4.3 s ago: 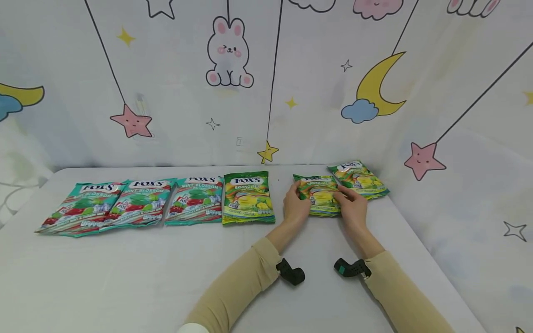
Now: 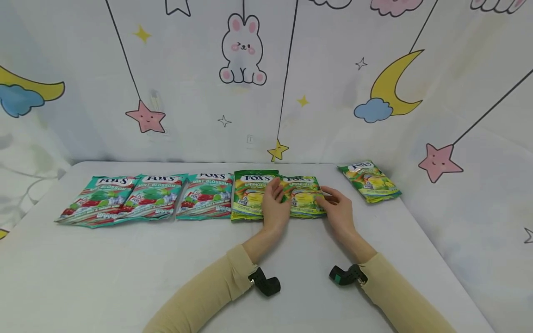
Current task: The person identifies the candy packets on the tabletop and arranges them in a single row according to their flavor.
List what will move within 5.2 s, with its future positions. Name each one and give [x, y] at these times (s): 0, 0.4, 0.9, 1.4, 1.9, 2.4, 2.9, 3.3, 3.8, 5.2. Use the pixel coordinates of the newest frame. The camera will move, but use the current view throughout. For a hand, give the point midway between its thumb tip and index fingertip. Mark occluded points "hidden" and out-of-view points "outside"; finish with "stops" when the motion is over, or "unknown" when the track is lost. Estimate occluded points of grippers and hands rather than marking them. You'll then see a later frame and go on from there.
green and yellow Fox's candy packet: [370, 181] [370, 181] [370, 181] [370, 181] [368, 181] [367, 180] [368, 182] [367, 182] [369, 184] [367, 193]
left hand: [287, 188] [309, 187] [345, 190] [355, 189] [359, 184] [358, 181] [357, 181] [358, 182] [360, 183] [355, 194]
right hand: [321, 193] [334, 189] [375, 182] [395, 181] [394, 179] [392, 179] [393, 180] [393, 181] [393, 182] [388, 183]

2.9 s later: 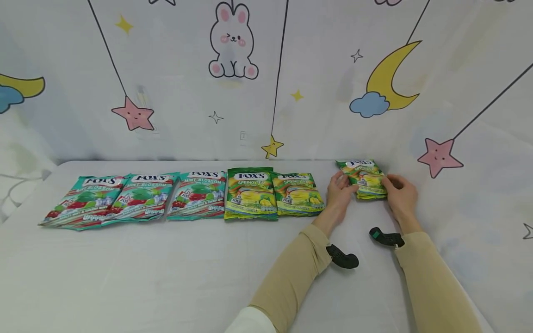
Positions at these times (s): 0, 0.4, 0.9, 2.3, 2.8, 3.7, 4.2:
green and yellow Fox's candy packet: [364, 179] [364, 179] [366, 181] [364, 190] [360, 190] [354, 189] [348, 190]
left hand: [353, 178] [355, 178] [356, 179] [351, 191] [348, 191] [344, 187] [341, 187]
right hand: [389, 176] [389, 177] [390, 178] [385, 179] [380, 180] [373, 179] [367, 182]

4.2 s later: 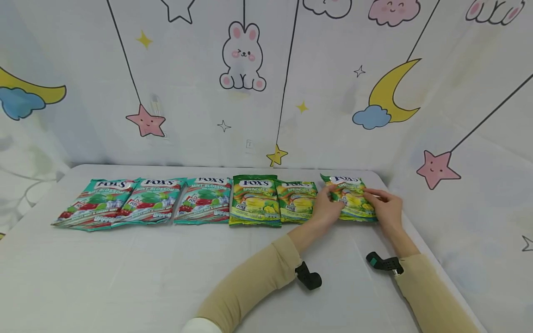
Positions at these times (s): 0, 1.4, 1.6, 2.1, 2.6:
left hand: [343, 195] [328, 201] stops
right hand: [369, 191] [360, 195] stops

